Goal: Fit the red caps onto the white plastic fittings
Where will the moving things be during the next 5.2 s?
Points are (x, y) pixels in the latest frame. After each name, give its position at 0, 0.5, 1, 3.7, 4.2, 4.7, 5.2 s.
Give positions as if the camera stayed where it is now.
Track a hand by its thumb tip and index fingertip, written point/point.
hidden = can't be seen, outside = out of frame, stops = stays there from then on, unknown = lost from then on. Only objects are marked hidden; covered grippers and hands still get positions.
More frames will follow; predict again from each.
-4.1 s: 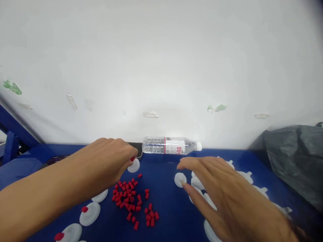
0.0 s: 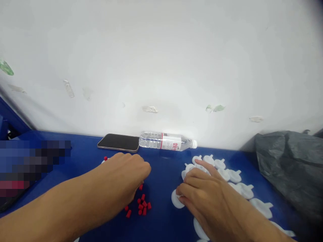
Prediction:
white plastic fitting: (178, 198) (176, 197) (175, 196) hidden (155, 174) stops
white plastic fitting: hidden hidden hidden hidden (192, 194) (189, 189) (186, 183)
right hand: (185, 196)/(184, 201) (176, 202)/(174, 195) (176, 199)/(172, 193) (183, 183)/(178, 175) (195, 202)/(190, 193) unknown

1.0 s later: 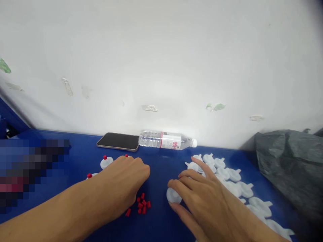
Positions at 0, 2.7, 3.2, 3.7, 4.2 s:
white plastic fitting: (174, 195) hidden (154, 173) stops
white plastic fitting: hidden hidden (191, 192) (189, 188) (185, 182)
right hand: (175, 198)/(172, 192) (182, 182)/(177, 173) (194, 201)/(190, 192) unknown

